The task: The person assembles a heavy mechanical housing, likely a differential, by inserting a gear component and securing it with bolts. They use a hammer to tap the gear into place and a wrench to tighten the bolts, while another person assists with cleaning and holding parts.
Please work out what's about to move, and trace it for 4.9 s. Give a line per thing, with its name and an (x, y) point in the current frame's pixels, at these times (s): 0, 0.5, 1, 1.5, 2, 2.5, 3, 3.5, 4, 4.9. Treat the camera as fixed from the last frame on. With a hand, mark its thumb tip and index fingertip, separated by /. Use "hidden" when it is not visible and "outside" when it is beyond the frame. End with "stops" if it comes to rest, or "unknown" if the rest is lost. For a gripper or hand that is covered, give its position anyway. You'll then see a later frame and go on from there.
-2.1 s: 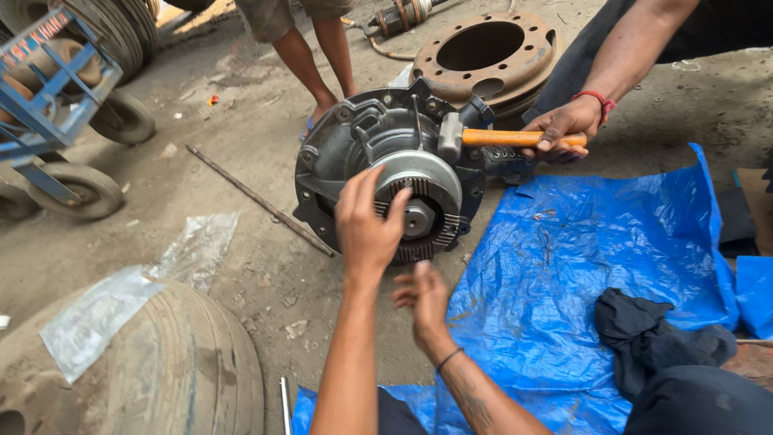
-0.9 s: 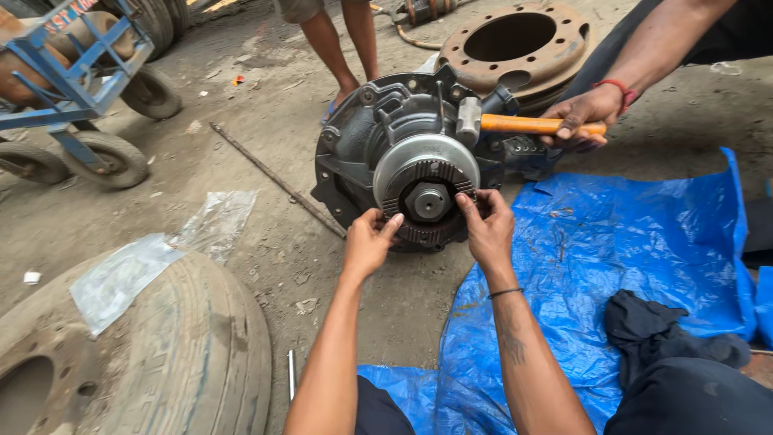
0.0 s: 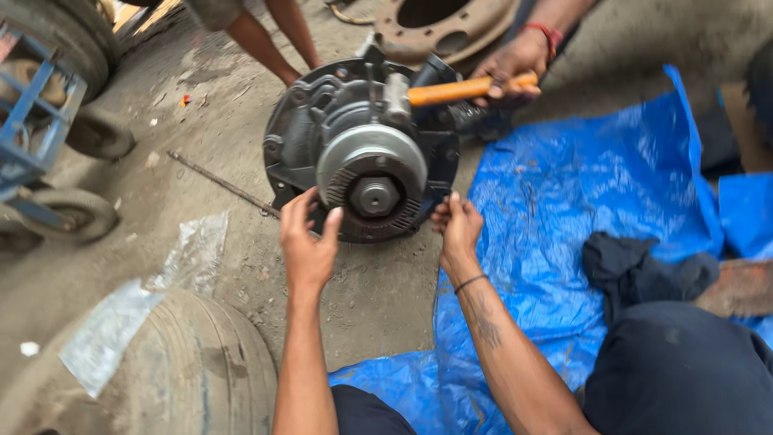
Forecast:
round serrated pinion flange with silver rim: (376, 192) (353, 207) (350, 215) (351, 217) (350, 219) (350, 215) (349, 220) (358, 206) (367, 221) (353, 209)
left hand: (338, 209)/(315, 186) (341, 209)/(302, 183) (336, 217)/(289, 196) (339, 218)/(292, 200) (340, 217)/(296, 200) (341, 213)/(297, 197) (337, 219)/(294, 202) (319, 219)/(305, 220) (338, 264)/(335, 263) (289, 263)/(269, 260)
right hand: (453, 195)/(445, 202) (417, 240)/(407, 245) (419, 208)/(388, 201) (374, 256)/(357, 276) (425, 203)/(384, 204) (413, 228)/(377, 235) (390, 198)/(384, 197) (350, 199)/(356, 173) (314, 234)/(300, 208) (345, 204)/(352, 177)

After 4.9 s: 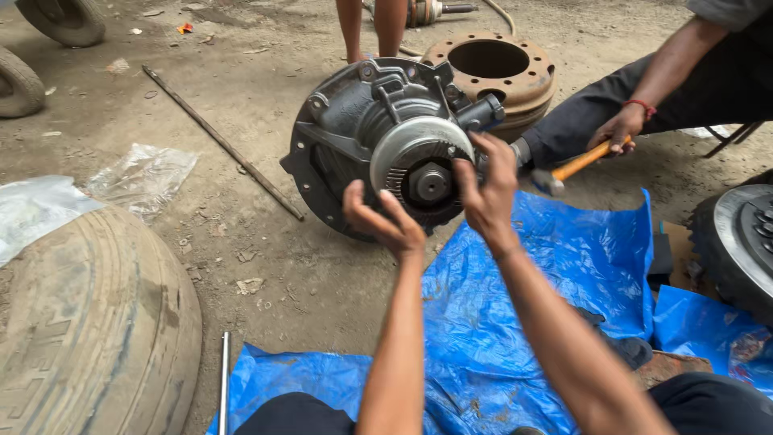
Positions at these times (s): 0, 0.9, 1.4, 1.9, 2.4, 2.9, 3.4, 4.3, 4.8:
round serrated pinion flange with silver rim: (428, 180) (443, 188) (422, 171) (441, 176) (422, 183) (430, 186) (430, 186) (430, 186) (423, 188)
left hand: (385, 193)/(358, 185) (469, 142)/(459, 103) (399, 184)/(365, 177) (437, 159)/(411, 133) (437, 147)/(423, 107) (321, 259)/(307, 248) (364, 241)/(348, 226) (384, 262)/(374, 234) unknown
right hand: (463, 164)/(477, 144) (459, 219)/(469, 213) (417, 147)/(417, 109) (441, 151)/(450, 130) (498, 216)/(489, 215) (455, 235)/(450, 237) (448, 236)/(440, 237) (463, 225)/(460, 229) (427, 186)/(452, 172)

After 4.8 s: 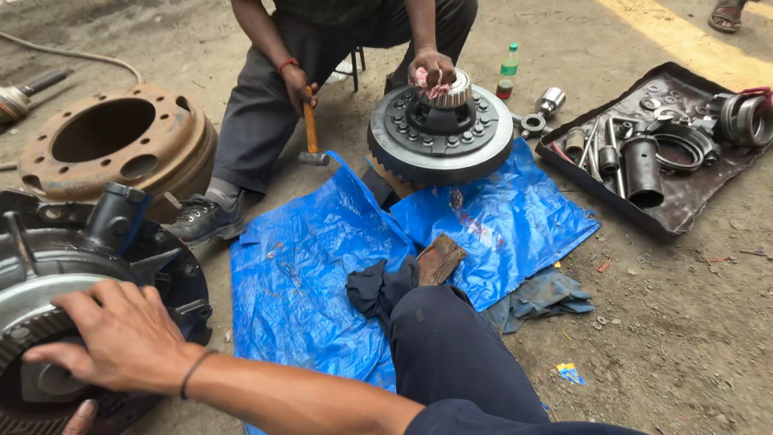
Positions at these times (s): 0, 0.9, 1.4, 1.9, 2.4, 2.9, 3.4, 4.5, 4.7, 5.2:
round serrated pinion flange with silver rim: (51, 362) (75, 383) (57, 371) (54, 378) (26, 377) (45, 373) (70, 359) (34, 383) (45, 357) (48, 357)
right hand: (38, 368)/(75, 318) (126, 369)/(142, 371) outside/(19, 320) (58, 340)/(93, 315) outside (150, 413)/outside (184, 361)/outside outside (131, 409)/outside (91, 418)/outside

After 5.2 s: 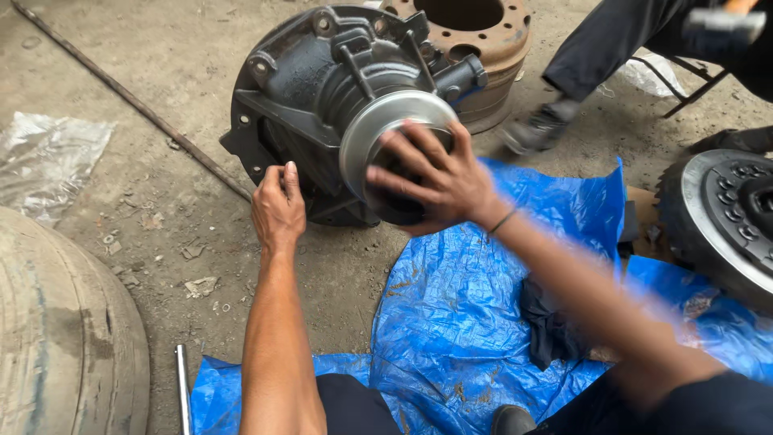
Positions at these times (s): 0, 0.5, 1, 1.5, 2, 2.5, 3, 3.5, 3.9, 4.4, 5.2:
round serrated pinion flange with silver rim: (408, 167) (389, 166) (404, 163) (397, 170) (399, 163) (403, 154) (399, 158) (406, 152) (400, 160) (400, 160) (391, 164)
left hand: (292, 163)/(289, 179) (298, 170)/(288, 179) (302, 177)/(294, 189) (295, 175)/(287, 185) (303, 181)/(294, 194) (305, 184)/(294, 195) (311, 188)/(297, 196) (310, 195)/(295, 203) (309, 193)/(296, 195) (303, 198)/(291, 203) (309, 129)/(290, 120)
right hand: (392, 223)/(370, 166) (371, 229)/(369, 162) (442, 212)/(370, 221) (384, 186)/(459, 175) (441, 232)/(356, 216) (377, 168)/(444, 140) (367, 235)/(345, 166) (426, 223)/(367, 187) (385, 221)/(431, 184) (324, 340)/(320, 289) (425, 174)/(457, 146)

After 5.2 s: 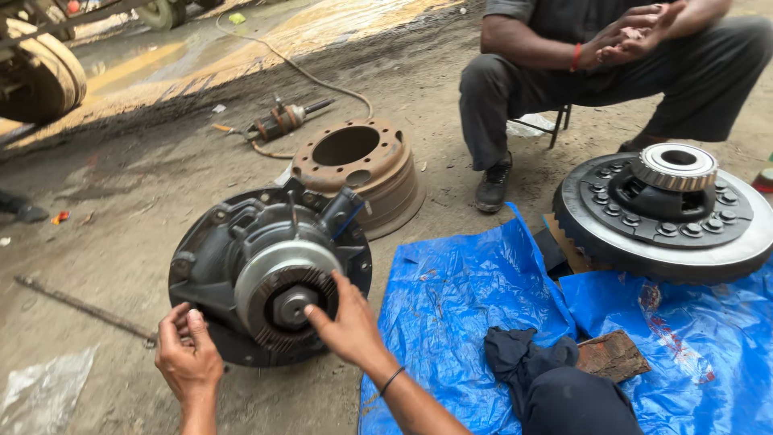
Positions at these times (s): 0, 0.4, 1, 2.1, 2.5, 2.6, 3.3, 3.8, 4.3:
left hand: (204, 312)/(192, 307) (293, 293)/(267, 272) (303, 296)/(273, 274) (287, 299)/(256, 276) (287, 301)/(256, 278) (287, 300)/(256, 277) (286, 305)/(256, 283) (295, 308)/(261, 282) (301, 309)/(264, 282)
right hand: (310, 309)/(338, 270) (308, 313)/(340, 272) (312, 317)/(346, 277) (299, 318)/(327, 277) (301, 318)/(328, 279) (301, 317)/(329, 278) (298, 325)/(326, 281) (388, 193)/(375, 199) (360, 222)/(348, 231)

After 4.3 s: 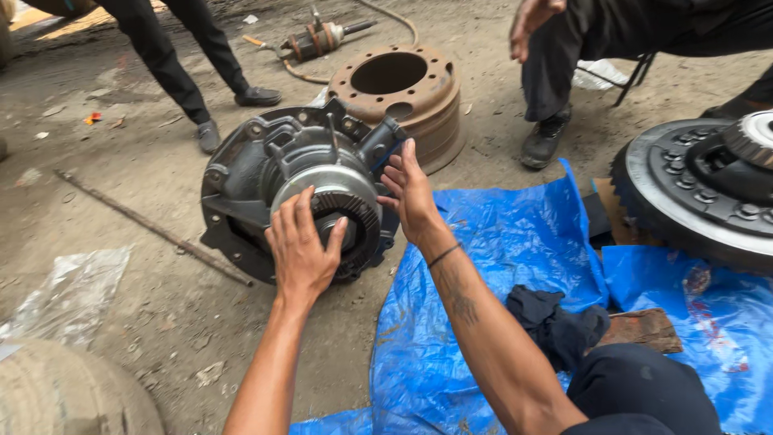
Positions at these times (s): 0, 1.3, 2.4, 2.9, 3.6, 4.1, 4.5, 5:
round serrated pinion flange with silver rim: (331, 227) (330, 220) (329, 218) (329, 213) (325, 211) (326, 218) stops
right hand: (418, 139)/(396, 153) (323, 205)/(331, 182) (320, 210)/(332, 183) (319, 212)/(332, 181) (334, 208)/(335, 180) (327, 209)/(326, 180) stops

